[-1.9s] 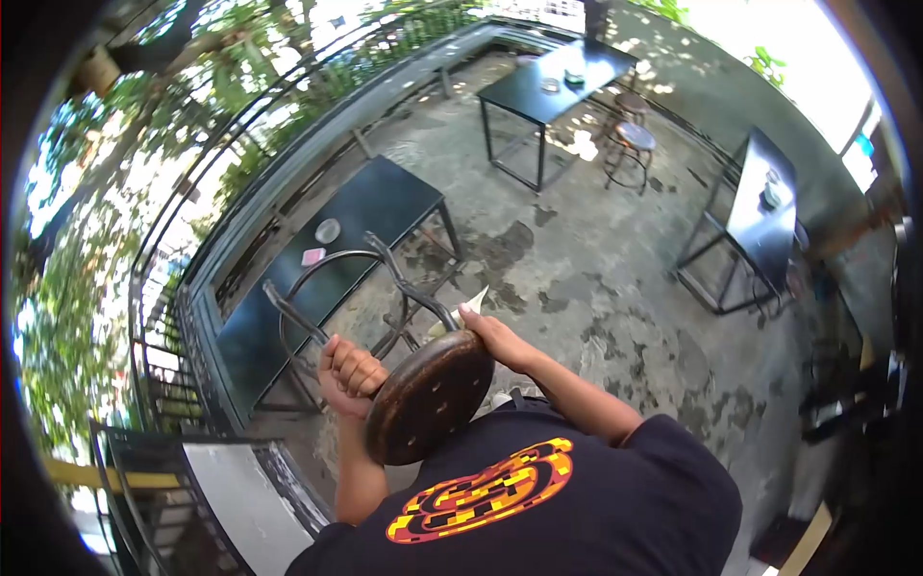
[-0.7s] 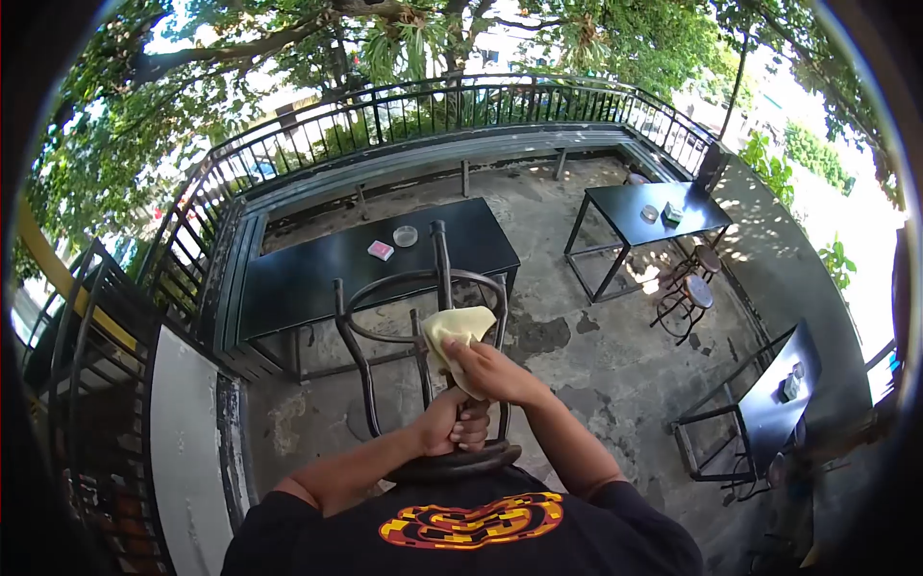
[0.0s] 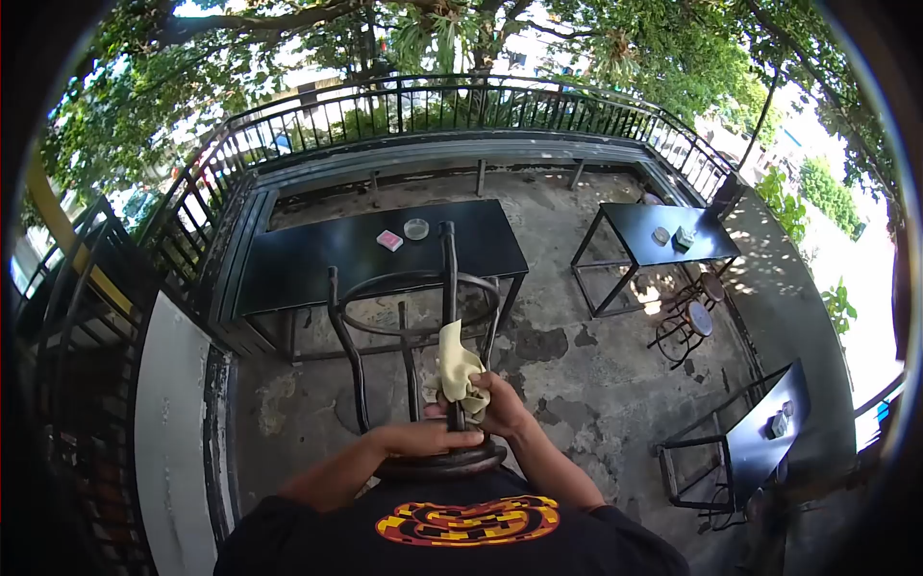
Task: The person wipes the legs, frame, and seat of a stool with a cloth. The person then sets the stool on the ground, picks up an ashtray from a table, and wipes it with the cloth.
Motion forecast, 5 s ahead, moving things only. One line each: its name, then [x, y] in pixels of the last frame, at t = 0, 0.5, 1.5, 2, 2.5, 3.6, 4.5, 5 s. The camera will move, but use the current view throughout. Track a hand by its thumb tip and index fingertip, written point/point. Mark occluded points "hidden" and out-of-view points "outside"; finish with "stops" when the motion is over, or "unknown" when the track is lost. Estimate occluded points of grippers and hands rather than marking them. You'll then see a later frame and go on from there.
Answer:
metal stool with round wooden seat: [440, 360] [400, 370] [397, 377] [407, 375] [405, 372] [386, 356] [359, 380] [380, 373]
pale yellow cloth: [460, 370] [415, 382] [407, 319] [400, 346] [418, 375] [412, 413] [441, 359] [458, 318]
left hand: [479, 439]/[475, 444] [373, 294]/[415, 311] [368, 328]/[399, 313] [432, 408]/[430, 406] [374, 319]/[396, 337] [349, 319]/[374, 345] [291, 291]/[317, 334] [323, 281]/[346, 328]
right hand: [474, 376]/[438, 380] [427, 397]/[401, 401] [383, 353]/[377, 320] [413, 334]/[396, 331] [428, 357]/[403, 354] [423, 413]/[412, 418] [462, 363]/[444, 345] [493, 306]/[472, 291]

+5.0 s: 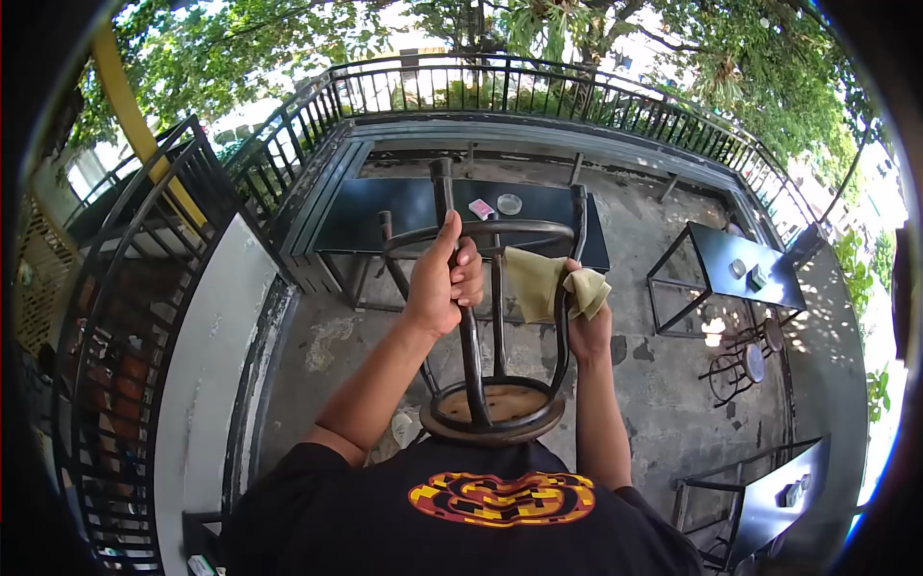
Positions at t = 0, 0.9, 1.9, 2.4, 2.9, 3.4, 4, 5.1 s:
metal stool with round wooden seat: [479, 314] [486, 313] [479, 324] [452, 325] [471, 321] [471, 322] [449, 323] [490, 320]
pale yellow cloth: [552, 287] [541, 379] [563, 360] [525, 357] [539, 300] [557, 334] [535, 379] [557, 360]
left hand: [445, 213]/[456, 263] [404, 250]/[416, 263] [465, 258]/[486, 301] [436, 263]/[457, 303] [460, 258]/[479, 302] [451, 257]/[473, 298] [416, 268]/[441, 303] [470, 259]/[494, 300]
right hand: [588, 283]/[570, 264] [575, 363]/[555, 382] [582, 334]/[567, 319] [529, 375]/[517, 349] [540, 330]/[528, 300] [568, 336]/[555, 314] [542, 368]/[520, 371] [558, 349]/[554, 350]

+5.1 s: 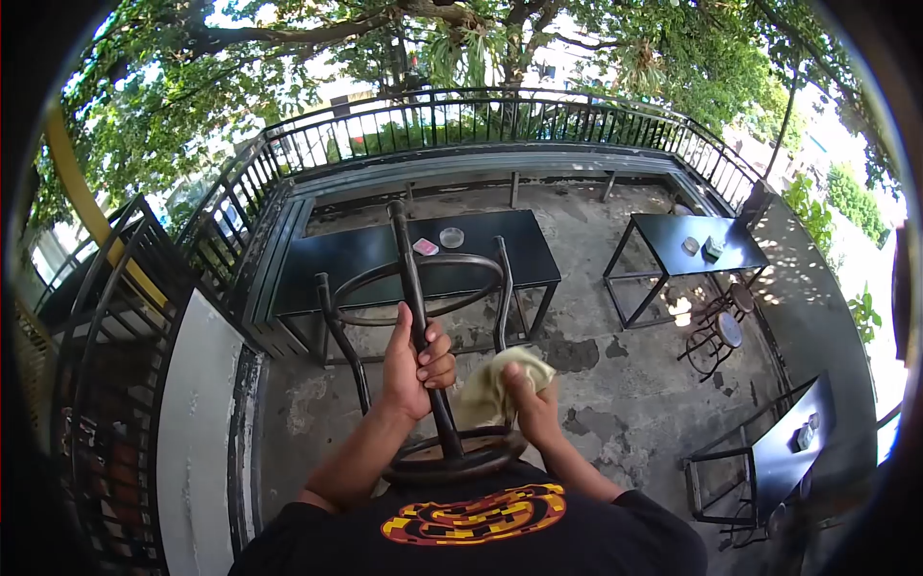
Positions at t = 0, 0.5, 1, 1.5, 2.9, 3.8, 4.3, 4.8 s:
metal stool with round wooden seat: [430, 357] [447, 361] [461, 363] [418, 366] [417, 364] [406, 370] [426, 353] [405, 361]
pale yellow cloth: [505, 382] [511, 335] [544, 313] [515, 406] [434, 430] [488, 373] [528, 300] [526, 392]
left hand: [400, 305]/[429, 338] [409, 305]/[434, 342] [421, 307]/[444, 346] [378, 318]/[404, 353] [335, 332]/[365, 331] [369, 333]/[394, 356] [397, 315]/[420, 342] [363, 319]/[390, 343]
right hand: [503, 371]/[501, 373] [495, 381]/[491, 363] [523, 321]/[517, 311] [523, 419]/[510, 410] [443, 460]/[432, 455] [491, 398]/[475, 377] [514, 314]/[505, 308] [517, 405]/[504, 386]

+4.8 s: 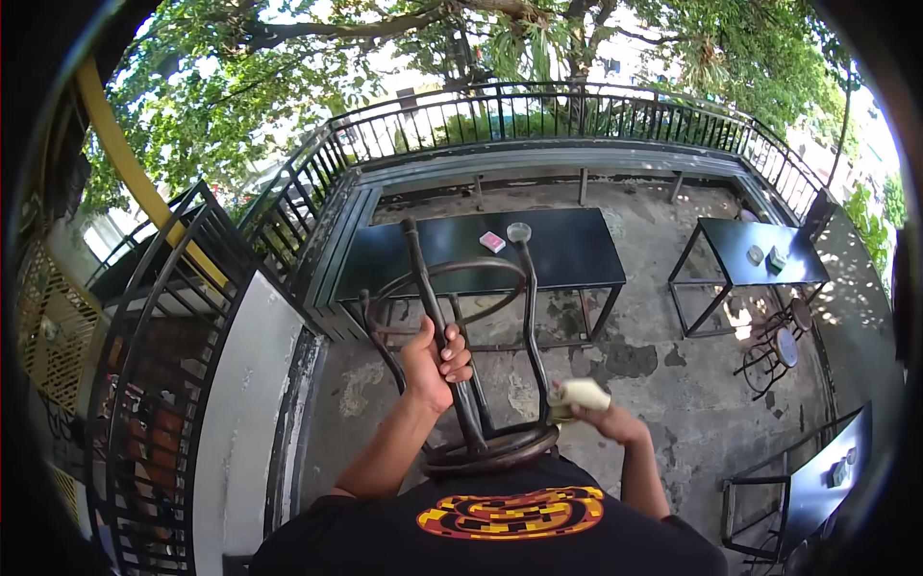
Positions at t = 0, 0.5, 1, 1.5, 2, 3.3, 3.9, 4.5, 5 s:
pale yellow cloth: [580, 397] [554, 348] [551, 397] [507, 417] [549, 375] [499, 366] [500, 365] [493, 355] [509, 334]
left hand: [423, 312]/[448, 338] [427, 321]/[452, 348] [393, 342]/[416, 356] [438, 334]/[471, 334] [432, 324]/[456, 355] [465, 341]/[483, 345] [467, 356]/[468, 359] [498, 362]/[500, 354] [502, 359]/[509, 342]
right hand: [569, 410]/[559, 389] [549, 366]/[543, 348] [568, 408]/[544, 381] [516, 435]/[499, 418] [556, 373]/[547, 353] [587, 365]/[515, 346] [557, 349]/[540, 339] [469, 391]/[473, 364] [522, 342]/[498, 321]

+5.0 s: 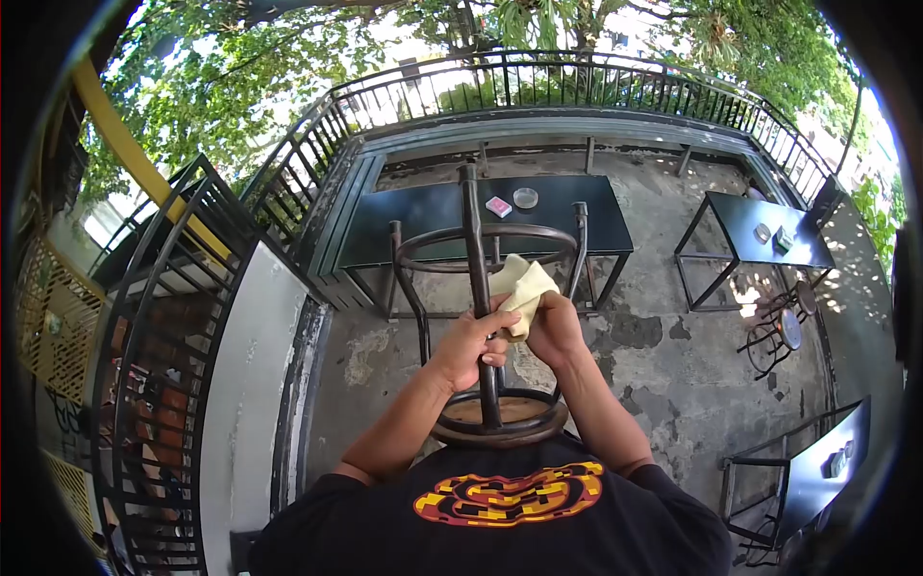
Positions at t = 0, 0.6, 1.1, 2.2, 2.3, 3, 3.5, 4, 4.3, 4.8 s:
pale yellow cloth: [521, 292] [542, 293] [551, 273] [592, 274] [606, 290] [561, 316] [572, 266] [572, 315] [580, 355] [563, 355]
left hand: [514, 317]/[521, 300] [504, 317]/[504, 313] [517, 313]/[514, 317] [503, 307]/[516, 306] [494, 303]/[510, 307] [508, 311]/[519, 322] [498, 313]/[507, 325] [501, 317]/[509, 330] [490, 311]/[498, 324] [490, 311]/[498, 323]
right hand: [533, 302]/[509, 279] [542, 286]/[538, 281] [560, 269]/[562, 252] [652, 280]/[610, 244] [670, 301]/[637, 263] [559, 291]/[554, 287] [574, 254]/[556, 252] [586, 277]/[565, 284] [585, 348]/[570, 336] [562, 341]/[549, 341]

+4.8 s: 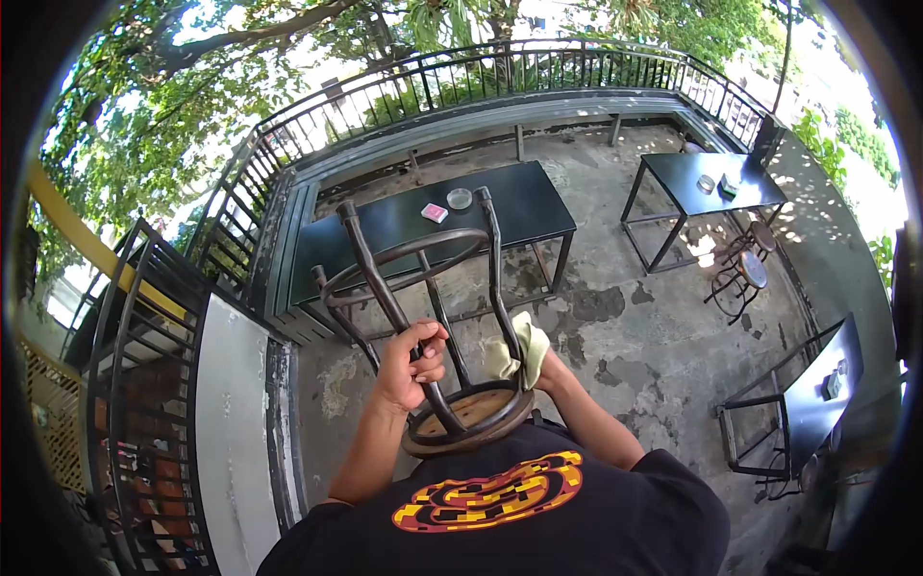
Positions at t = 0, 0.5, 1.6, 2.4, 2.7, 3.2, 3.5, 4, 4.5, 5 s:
metal stool with round wooden seat: [425, 325] [419, 325] [410, 334] [456, 325] [458, 317] [490, 323] [492, 322] [489, 314] [484, 306] [477, 303]
pale yellow cloth: [519, 350] [529, 351] [474, 286] [511, 333] [491, 345] [510, 344] [514, 339] [512, 333] [506, 337] [503, 338]
left hand: [429, 326]/[439, 336] [411, 331]/[421, 339] [419, 333]/[428, 344] [417, 337]/[384, 307] [364, 480]/[574, 490] [338, 467]/[653, 567] [395, 495]/[690, 572] [433, 541]/outside outside outside
right hand: [515, 337]/[502, 339] [508, 367]/[504, 357] [485, 260]/[468, 263] [522, 295]/[494, 306] [492, 302]/[485, 318] [525, 301]/[510, 310] [529, 300]/[512, 309] [525, 294]/[506, 302] [522, 294]/[504, 303] [517, 303]/[496, 313]

